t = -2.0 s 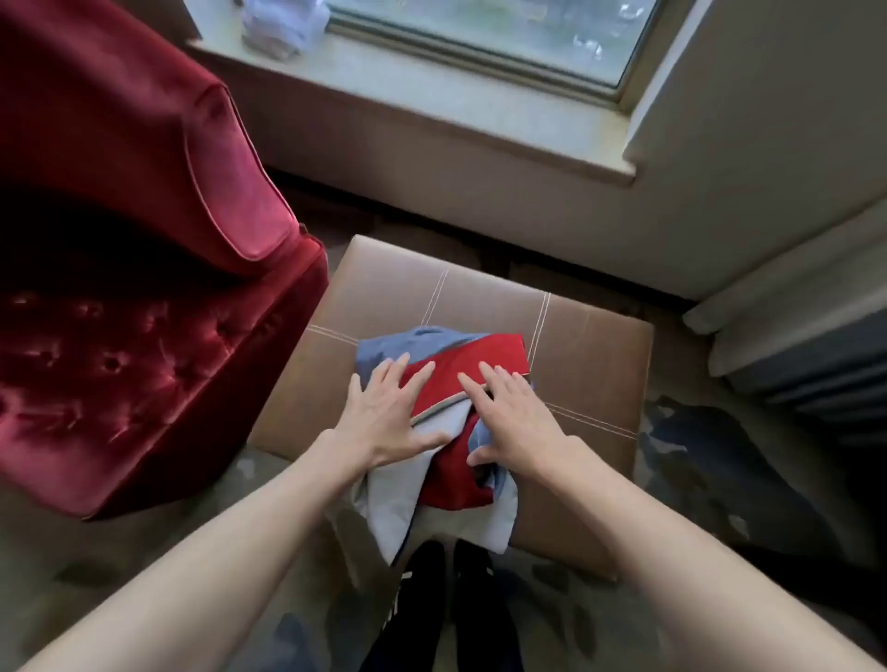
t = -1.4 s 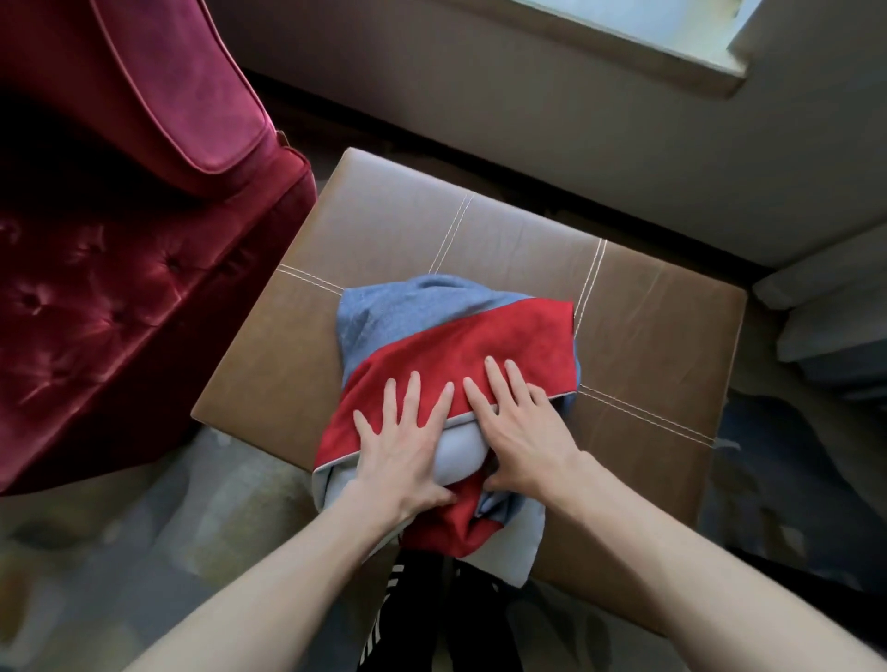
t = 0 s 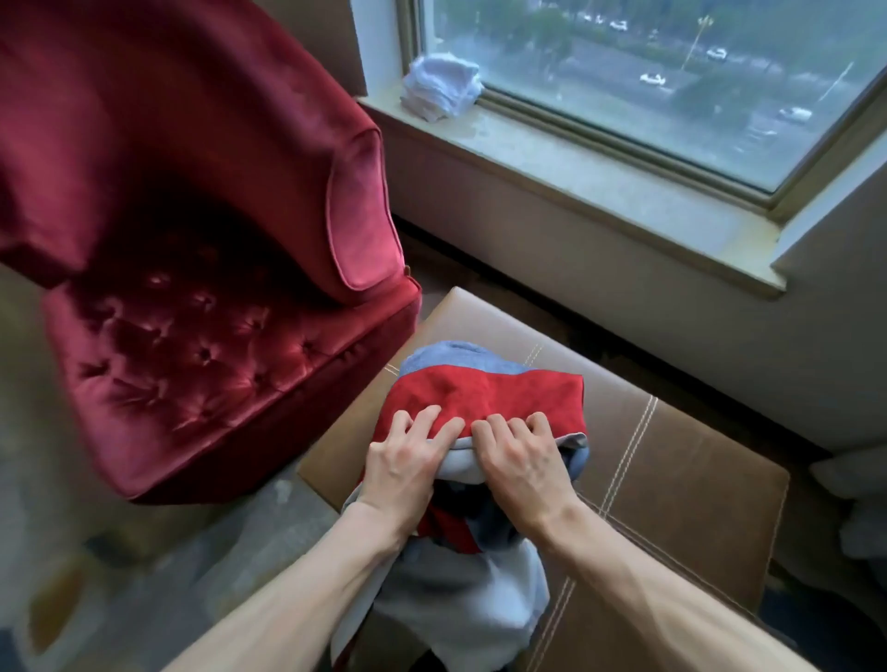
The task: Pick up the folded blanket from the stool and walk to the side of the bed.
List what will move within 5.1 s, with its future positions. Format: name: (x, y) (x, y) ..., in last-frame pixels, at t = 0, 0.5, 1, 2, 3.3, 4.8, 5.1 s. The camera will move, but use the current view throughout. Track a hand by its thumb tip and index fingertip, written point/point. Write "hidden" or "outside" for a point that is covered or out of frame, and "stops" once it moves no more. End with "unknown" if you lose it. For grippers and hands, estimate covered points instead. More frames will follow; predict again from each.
blue-grey and red blanket: (467, 464) outside hidden hidden hidden hidden hidden
left hand: (418, 481)/(451, 438) outside unknown
right hand: (493, 435)/(488, 448) outside unknown

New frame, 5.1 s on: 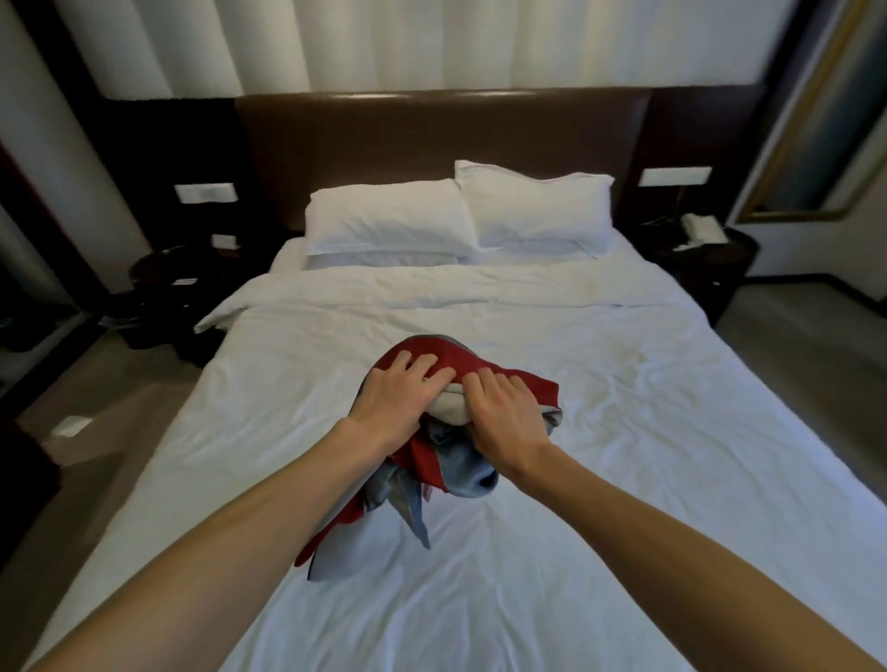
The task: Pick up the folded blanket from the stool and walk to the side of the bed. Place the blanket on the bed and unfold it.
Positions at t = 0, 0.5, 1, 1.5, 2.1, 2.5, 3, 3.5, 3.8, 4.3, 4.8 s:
blue-grey and red blanket: (441, 436) (499, 441) (483, 493) (477, 508) (477, 508) (477, 508) (474, 505) (428, 496) (398, 517) (360, 567) (256, 599)
left hand: (409, 405)/(446, 366) (495, 408)/(509, 383) (513, 511)/(526, 480) (502, 505)/(493, 476) (406, 480)/(399, 456) (386, 492)/(389, 470) (379, 486)/(388, 468) (298, 504)/(312, 473) (238, 550)/(257, 506) (150, 636)/(171, 576) outside/(23, 638)
right hand: (479, 421)/(475, 402) (540, 425)/(536, 408) (536, 526)/(548, 505) (519, 520)/(508, 490) (429, 463)/(427, 450) (412, 462)/(416, 443) (427, 439)/(420, 436) (385, 445)/(374, 435) (333, 460)/(330, 456) (260, 518)/(268, 513) (135, 557)/(148, 552)

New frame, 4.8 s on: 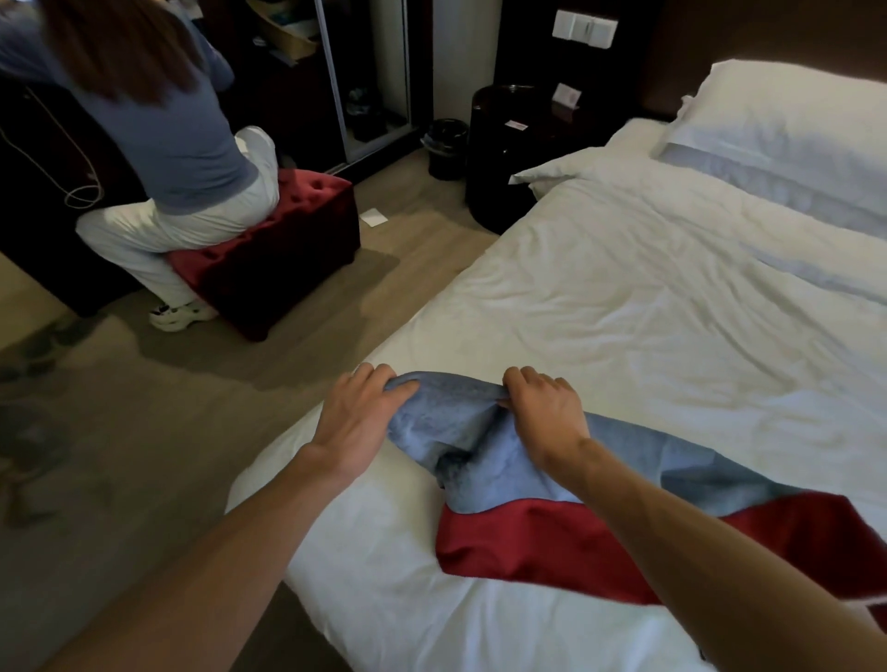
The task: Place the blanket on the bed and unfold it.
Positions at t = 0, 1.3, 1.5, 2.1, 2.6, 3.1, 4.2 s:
blue-grey and red blanket: (596, 520) (497, 365) (505, 353) (538, 402) (538, 402) (538, 402) (558, 420)
left hand: (367, 443)/(404, 396) (390, 266)/(408, 236) (407, 257)/(428, 237) (431, 301)/(441, 288) (427, 325)/(440, 312) (407, 390)/(422, 363) (415, 389)/(422, 370)
right hand: (504, 390)/(513, 392) (458, 257)/(466, 261) (475, 254)/(482, 257) (468, 297)/(482, 276) (450, 354)/(459, 334) (428, 417)/(440, 394) (439, 405)/(457, 405)

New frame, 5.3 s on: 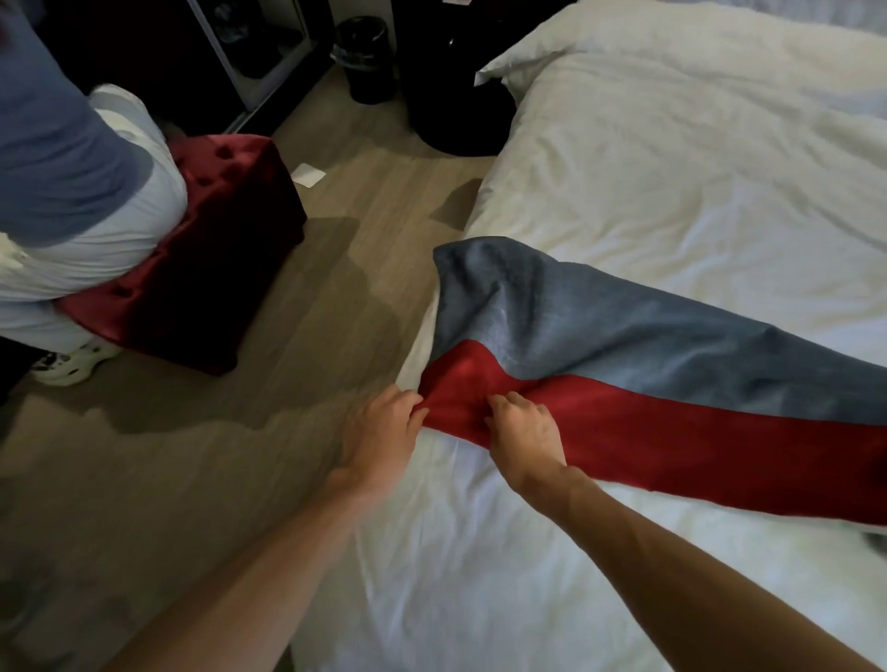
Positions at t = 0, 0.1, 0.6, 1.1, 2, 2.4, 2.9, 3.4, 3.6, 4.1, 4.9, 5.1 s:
blue-grey and red blanket: (644, 395) (632, 395) (571, 439) (550, 428) (686, 474) (686, 474) (686, 474) (686, 474) (685, 476) (697, 453) (732, 478) (732, 478)
left hand: (424, 404)/(418, 400) (413, 404)/(409, 400) (318, 436)/(318, 434) (306, 459)/(308, 459) (494, 485)/(503, 449) (642, 528)/(640, 487) (670, 425)/(671, 399) (634, 362)/(656, 338) (643, 364)/(652, 350) (671, 314)/(666, 317) (710, 435)/(712, 404) (721, 511)/(725, 471)
right hand: (497, 416)/(487, 412) (485, 420)/(476, 418) (380, 455)/(376, 453) (369, 471)/(362, 465) (547, 499)/(547, 481) (717, 561)/(712, 550) (760, 464)/(753, 449) (743, 378)/(731, 380) (706, 392)/(710, 393) (746, 332)/(744, 340) (792, 449)/(796, 443) (830, 513)/(837, 517)

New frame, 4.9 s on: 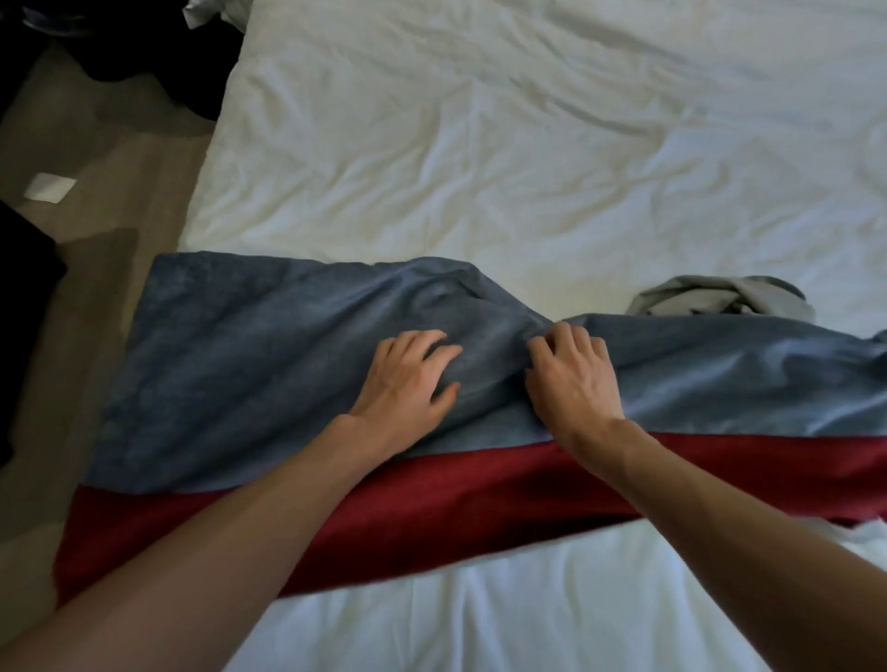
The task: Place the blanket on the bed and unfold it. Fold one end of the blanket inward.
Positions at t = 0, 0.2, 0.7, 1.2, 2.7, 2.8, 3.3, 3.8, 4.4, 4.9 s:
blue-grey and red blanket: (499, 416) (499, 416) (499, 416) (530, 428) (598, 456) (598, 456) (610, 415) (606, 441) (643, 457) (741, 440)
left hand: (454, 383)/(453, 347) (478, 465)/(476, 417) (525, 560)/(517, 517) (518, 594)/(521, 587) outside outside outside outside outside outside
right hand: (540, 368)/(543, 360) (578, 426)/(582, 429) (585, 531)/(577, 523) (612, 588)/(599, 587) outside outside outside outside/(873, 341) outside outside

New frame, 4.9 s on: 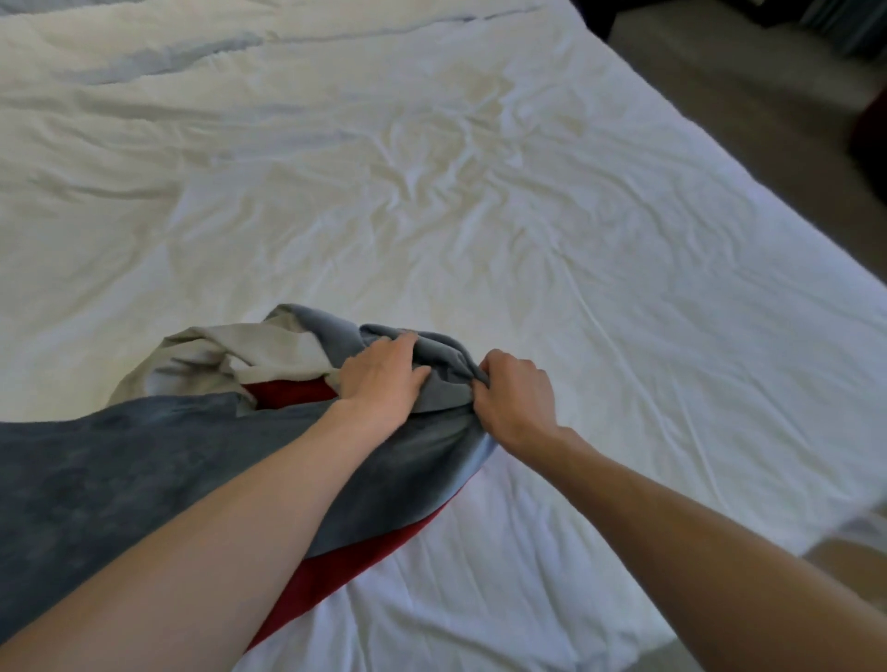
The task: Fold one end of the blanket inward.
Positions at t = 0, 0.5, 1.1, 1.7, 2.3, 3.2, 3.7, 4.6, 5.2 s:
blue-grey and red blanket: (208, 464) (211, 443) (200, 452) (275, 408) (351, 413) (309, 436) (369, 376) (410, 383) (389, 417)
left hand: (428, 359)/(415, 338) (360, 346)/(340, 340) (339, 335)/(348, 343) (448, 280)/(450, 296) (550, 305)/(556, 310) (479, 303)/(473, 310) (565, 284)/(552, 265) (587, 263)/(544, 265) (550, 306)/(522, 310)
right hand: (487, 374)/(484, 380) (434, 351)/(435, 333) (405, 329)/(400, 337) (515, 306)/(511, 313) (590, 325)/(597, 343) (526, 307)/(521, 301) (613, 283)/(609, 281) (613, 276)/(610, 273) (592, 306)/(593, 307)

